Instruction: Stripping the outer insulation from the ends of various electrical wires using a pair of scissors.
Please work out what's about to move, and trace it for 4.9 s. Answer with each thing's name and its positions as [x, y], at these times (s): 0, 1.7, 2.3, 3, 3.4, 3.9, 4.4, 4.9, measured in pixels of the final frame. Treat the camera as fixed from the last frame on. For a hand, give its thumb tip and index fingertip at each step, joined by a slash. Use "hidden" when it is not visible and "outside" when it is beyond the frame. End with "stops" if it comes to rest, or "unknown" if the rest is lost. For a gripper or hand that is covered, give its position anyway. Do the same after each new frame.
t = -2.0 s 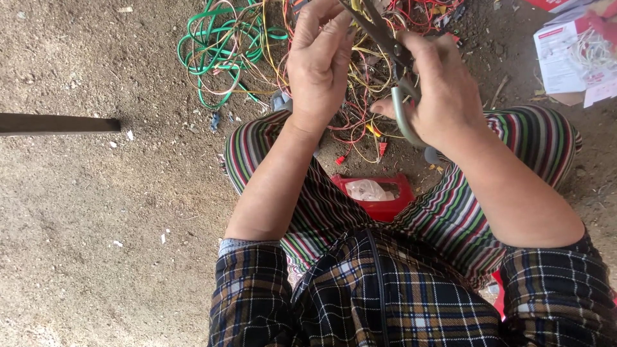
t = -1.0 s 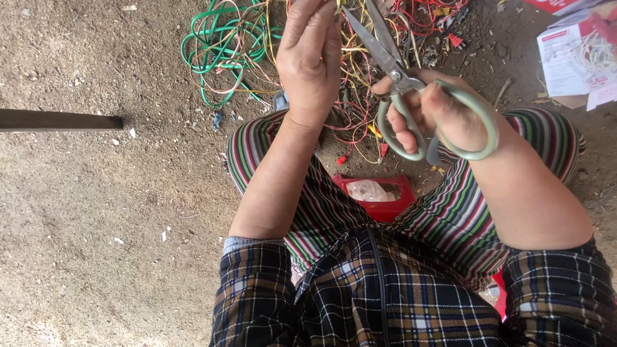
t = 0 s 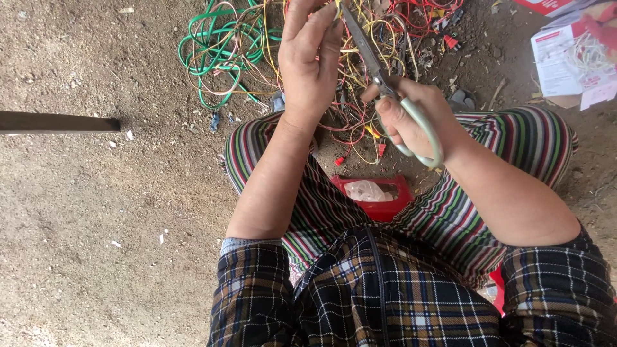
scissors with pale green handles: [382, 83] [388, 75] [385, 54] [521, 4] [585, 16] [577, 23] [495, 14] [489, 15]
short yellow sheathed cable: [337, 6] hidden [347, 68] outside [440, 64] [427, 71] [427, 67] [420, 63]
right hand: [379, 103]/[368, 106] [363, 103]/[363, 89] [362, 100]/[361, 71] [464, 21]/outside outside outside [461, 39]/[458, 12] [461, 53]/[447, 23]

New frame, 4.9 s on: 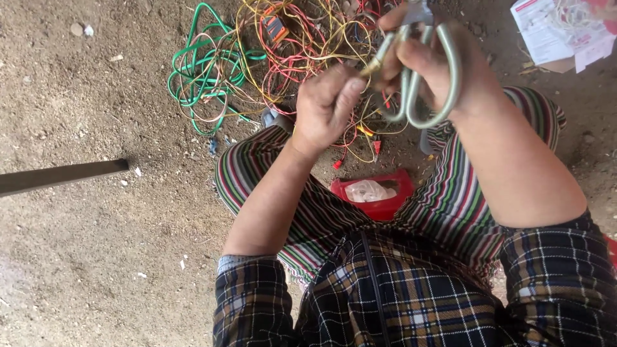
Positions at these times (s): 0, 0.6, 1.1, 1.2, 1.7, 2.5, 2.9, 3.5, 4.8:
scissors with pale green handles: [417, 17] [361, 91] [380, 61] [393, 41] [418, 13] [423, 20] [432, 25] [350, 93] [310, 158]
short yellow sheathed cable: [366, 71] [300, 28] [299, 19] [305, 19] [320, 32] [353, 71] [354, 55] [302, 106] [248, 101]
left hand: [359, 82]/[361, 91] [298, 43]/[311, 70] [295, 34]/[309, 47] [300, 33]/[308, 42] [312, 40]/[317, 44] [362, 76]/[357, 68] [354, 62]/[338, 49] [296, 26]/[290, 53] [215, 40]/[225, 73]
right hand: [397, 57]/[383, 30] [389, 107]/[359, 107] [418, 68]/[360, 48] [404, 92]/[371, 35] [449, 70]/[390, 17] [397, 51]/[401, 21] [398, 47]/[409, 13] [348, 132]/[331, 103] [343, 150]/[311, 178]

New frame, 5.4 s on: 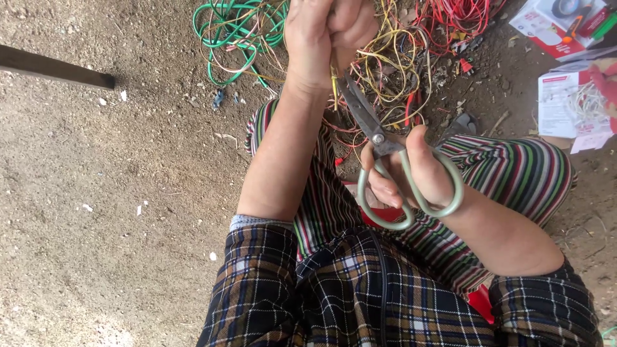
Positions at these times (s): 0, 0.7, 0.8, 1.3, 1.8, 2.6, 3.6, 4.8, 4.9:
scissors with pale green handles: [380, 142] [373, 154] [373, 155] [372, 154] [372, 149] [376, 155] [373, 160] [443, 106] [459, 96]
short yellow sheathed cable: [334, 67] [397, 39] [407, 58] [413, 76] [336, 36] [329, 60] [411, 63] [482, 62] [456, 24]
left hand: outside/[322, 23] [383, 38]/[397, 69] [392, 55]/[400, 85] [400, 73]/[409, 95] outside/[340, 38] [341, 4]/[359, 32] [400, 62]/[390, 91] [418, 19]/[454, 11] [434, 33]/[458, 20]
right hand: [418, 130]/[368, 172] [389, 150]/[365, 185] [388, 152]/[365, 185] [380, 161]/[369, 180] [416, 176]/[361, 170] [409, 142]/[368, 188] [386, 157]/[368, 187] [479, 100]/[423, 142] [495, 93]/[434, 132]

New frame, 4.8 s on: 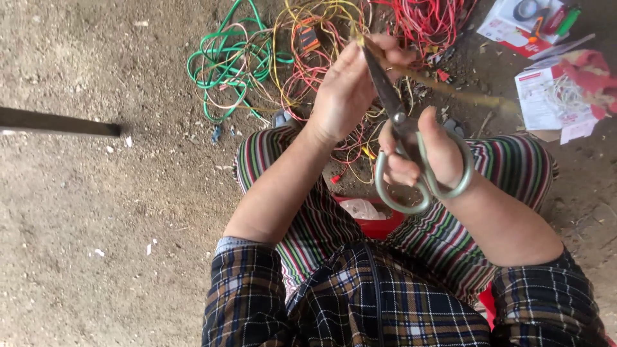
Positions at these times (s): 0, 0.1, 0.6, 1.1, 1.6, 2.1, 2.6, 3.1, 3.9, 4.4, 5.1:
scissors with pale green handles: [400, 120] [411, 111] [412, 96] [423, 63] [430, 67] [417, 80] [410, 80] [409, 63] [411, 66] [416, 51] [422, 48]
short yellow sheathed cable: [424, 80] [397, 52] [354, 118] [341, 134] [325, 139] [305, 135] [301, 135] [316, 134] [384, 24] [349, 115] [350, 121]
left hand: [364, 52]/[393, 42] [381, 61]/[399, 48] [360, 56]/[375, 36] [364, 69]/[379, 52] [367, 82]/[379, 51] [347, 97]/[362, 68] [345, 89]/[360, 64] [352, 69]/[362, 45] [368, 60]/[372, 29] [364, 45]/[382, 37] [368, 50]/[387, 45]
right hand: [428, 113]/[390, 154] [439, 105]/[397, 144] [390, 119]/[404, 102] [400, 122]/[432, 40] [409, 115]/[437, 40] [402, 134]/[418, 55] [399, 114]/[411, 55] [418, 74]/[416, 44] [395, 90]/[390, 70] [386, 98]/[435, 23] [387, 94]/[436, 19]

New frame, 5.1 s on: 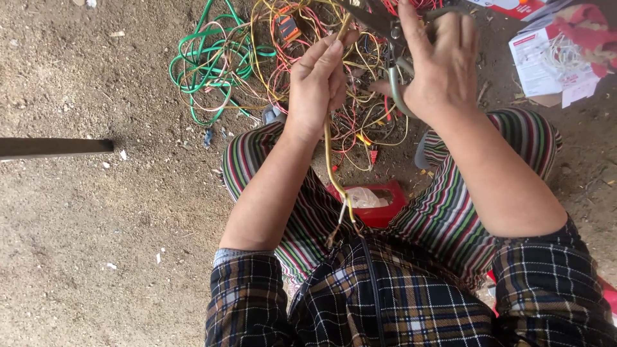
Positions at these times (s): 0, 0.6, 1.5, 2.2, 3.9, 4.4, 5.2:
scissors with pale green handles: [395, 34] [386, 51] [385, 48] [435, 40] [404, 58] [352, 136] [343, 141]
short yellow sheathed cable: [328, 120] [287, 131] [294, 124] [348, 41] [339, 65] [317, 68] [288, 73]
left hand: [336, 45]/[357, 36] [323, 62]/[339, 48] [319, 48]/[338, 47] [344, 56]/[349, 63] [322, 17]/[337, 43] unknown
right hand: [367, 85]/[405, 2] [373, 88]/[385, 27] [372, 61]/[387, 35] [428, 45]/[412, 35] [371, 94]/[371, 70] [364, 150]/[340, 154] [354, 150]/[331, 159]

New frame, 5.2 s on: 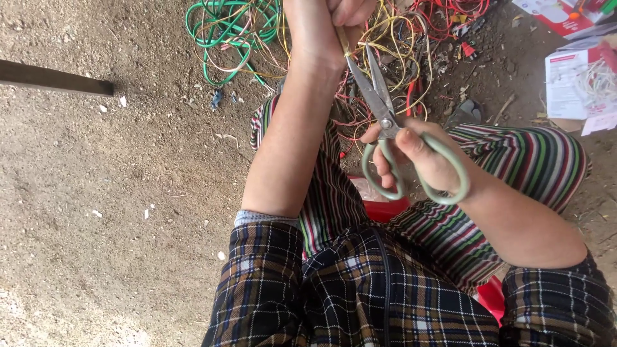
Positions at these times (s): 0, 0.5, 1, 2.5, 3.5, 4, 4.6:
scissors with pale green handles: [388, 125] [385, 126] [384, 131] [373, 127] [375, 134] [371, 137] [434, 107]
short yellow sheathed cable: [343, 39] [342, 45] [335, 64] hidden [323, 51] [345, 40] [375, 25]
left hand: outside/[323, 6] outside/[323, 15] outside/[337, 26] unknown
right hand: [401, 137]/[367, 142] [388, 131]/[364, 144] [401, 130]/[374, 161] [373, 145]/[365, 145] [377, 147]/[370, 158] [372, 148]/[376, 162] [457, 112]/[414, 137]

